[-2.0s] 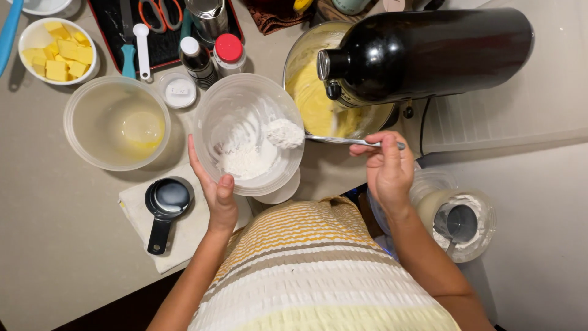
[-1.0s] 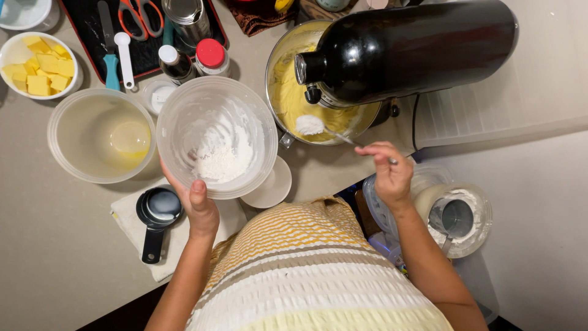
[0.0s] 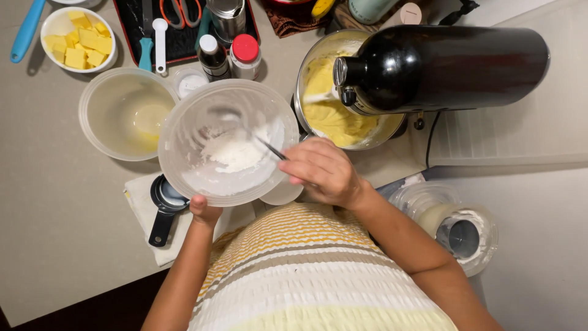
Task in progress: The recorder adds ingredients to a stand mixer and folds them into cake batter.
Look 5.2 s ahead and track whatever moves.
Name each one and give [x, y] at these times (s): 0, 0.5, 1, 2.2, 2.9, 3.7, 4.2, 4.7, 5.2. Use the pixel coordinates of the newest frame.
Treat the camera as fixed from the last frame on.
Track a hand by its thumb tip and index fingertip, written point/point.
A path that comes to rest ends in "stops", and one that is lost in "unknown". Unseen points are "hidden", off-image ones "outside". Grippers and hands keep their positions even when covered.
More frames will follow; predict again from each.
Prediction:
translucent plastic flour bowl: [228, 143] [236, 143] [234, 140] [233, 137] [224, 126] [248, 133] [236, 129] [236, 130] [238, 141]
metal spoon: [260, 140] [227, 172] [247, 163] [269, 152] [263, 144] [313, 136] [361, 138] [360, 142] [290, 146]
left hand: [199, 196]/[211, 163] [219, 200]/[166, 137] [228, 199]/[165, 135] [241, 204]/[168, 137] [241, 189]/[160, 142] [242, 180]/[189, 143] [229, 176]/[176, 141] [228, 177]/[175, 141] [239, 195]/[176, 147]
right hand: [285, 180]/[283, 166] [254, 207]/[248, 189] [281, 200]/[272, 191] [283, 190]/[282, 174] [298, 170]/[292, 167] [368, 142]/[352, 142] [410, 151]/[396, 149] [412, 147]/[391, 146] [331, 183]/[328, 169]

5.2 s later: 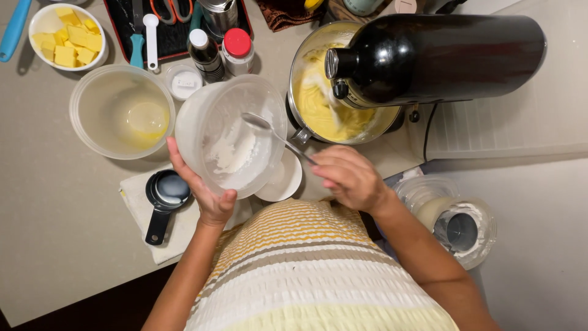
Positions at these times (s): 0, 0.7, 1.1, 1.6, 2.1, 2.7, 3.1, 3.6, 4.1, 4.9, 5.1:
translucent plastic flour bowl: [231, 136] [222, 142] [222, 142] [203, 135] [202, 128] [207, 131] [216, 134] [210, 128] [206, 122] [223, 130] [234, 130]
metal spoon: [283, 141] [241, 172] [244, 176] [276, 148] [253, 166] [236, 164] [233, 175] [242, 153] [260, 156] [272, 143] [291, 133]
left hand: [233, 191]/[170, 143] [230, 210]/[152, 154] [234, 214]/[150, 156] [216, 207]/[146, 150] [222, 205]/[141, 152] [226, 209]/[134, 161] [229, 206]/[141, 155] [230, 194]/[144, 151] [236, 190]/[145, 150] [255, 185]/[173, 150] [248, 184]/[180, 145]
right hand: [325, 177]/[321, 163] [277, 203]/[269, 193] [278, 205]/[268, 194] [296, 197]/[291, 175] [286, 192]/[284, 180] [272, 201]/[272, 180] [268, 203]/[261, 197] [284, 184]/[281, 170] [281, 193]/[283, 179] [319, 137]/[304, 142] [351, 134]/[337, 137]

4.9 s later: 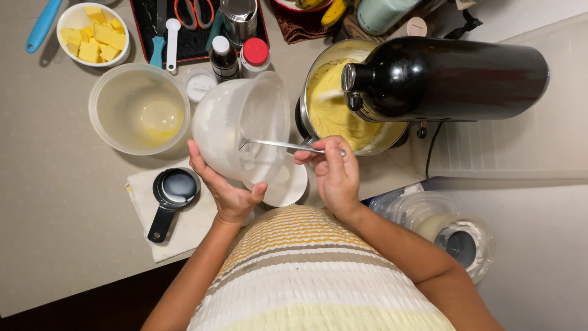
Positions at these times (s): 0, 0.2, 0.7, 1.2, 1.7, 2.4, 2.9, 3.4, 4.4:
translucent plastic flour bowl: [241, 129] [252, 130] [243, 123] [238, 130] [235, 138] [242, 132] [246, 134] [251, 141] [240, 134]
metal spoon: [287, 145] [306, 137] [357, 142] [331, 156] [264, 171] [357, 144] [359, 157] [292, 173] [316, 142]
left hand: [268, 185]/[190, 145] [261, 183]/[197, 141] [246, 174]/[182, 136] [234, 186]/[172, 139] [244, 201]/[171, 147] [240, 188]/[181, 142] [244, 190]/[183, 139] [262, 201]/[190, 145] [240, 194]/[174, 143]
right hand: [333, 143]/[318, 147] [365, 142]/[350, 144] [417, 161]/[398, 155] [393, 176]/[381, 167] [291, 204]/[293, 195] [422, 167]/[405, 163] [420, 174]/[403, 169] [327, 193]/[326, 187] [394, 159]/[374, 159]

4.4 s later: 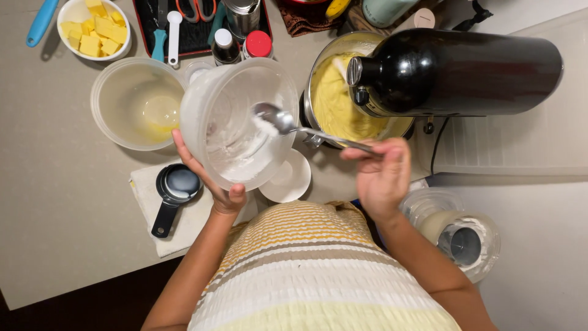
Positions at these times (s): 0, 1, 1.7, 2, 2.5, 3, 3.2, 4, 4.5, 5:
translucent plastic flour bowl: [239, 124] [244, 134] [229, 133] [232, 119] [237, 108] [232, 106] stops
metal spoon: [317, 133] [288, 154] [251, 145] [251, 127] [254, 107] stops
left hand: [239, 185]/[173, 134] [202, 166]/[220, 139] [196, 161]/[212, 141] [207, 147]/[218, 129] [218, 139]/[218, 126] [228, 218]/[223, 208] [227, 226]/[211, 210] [221, 219]/[219, 215] [240, 185]/[240, 168] [242, 187]/[241, 169]
right hand: [396, 150]/[375, 150] [326, 173]/[323, 165] [270, 159]/[272, 140] [291, 176]/[293, 141] [302, 181]/[300, 162] [235, 215]/[232, 197] [230, 211]/[225, 199] [225, 212]/[225, 202] [333, 178]/[332, 175] [337, 161]/[338, 169]

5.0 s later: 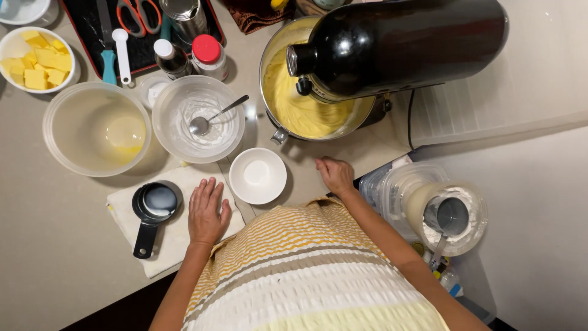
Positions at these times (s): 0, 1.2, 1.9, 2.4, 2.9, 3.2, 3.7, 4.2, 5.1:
black stand mixer with tilting head: [400, 49] [400, 49] [400, 49] [404, 54] [411, 64] [447, 35] [480, 35] [466, 13] [466, 13]
left hand: [225, 201]/[221, 183] [277, 124]/[267, 92] [321, 83]/[310, 31] [325, 96]/[310, 36] [335, 101]/[324, 36] [422, 77]/outside [507, 45]/[524, 4] outside outside
right hand: [318, 160]/[320, 167] [379, 9]/[376, 11] [396, 21]/[401, 16] [386, 126]/[406, 109] [405, 115]/[433, 112] [416, 99]/[490, 64] [466, 85]/[540, 52] [494, 106]/[524, 96] [424, 118]/[442, 114]

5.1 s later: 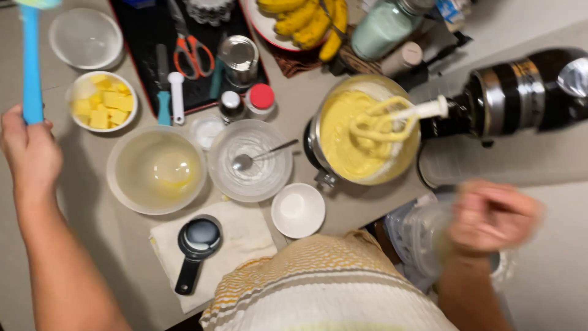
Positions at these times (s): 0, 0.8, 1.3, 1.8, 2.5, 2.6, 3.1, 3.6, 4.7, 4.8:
blue silicone spatula: [32, 60] [436, 199] [430, 138] [417, 140] [416, 143] [415, 148] [382, 174] [357, 141] [366, 90] [370, 90]
left hand: [42, 131]/[42, 116] [329, 211]/[331, 191] [335, 177]/[330, 169] [336, 178]/[332, 177] [335, 181]/[329, 181] stops
right hand: [469, 193]/[488, 192] [484, 235]/[478, 214] [436, 151]/[428, 128] [434, 152]/[427, 135] [437, 154]/[446, 149] [435, 161]/[442, 158] [407, 179]/[416, 182] [367, 149]/[381, 150] [386, 99]/[399, 96] [402, 99]/[405, 97]

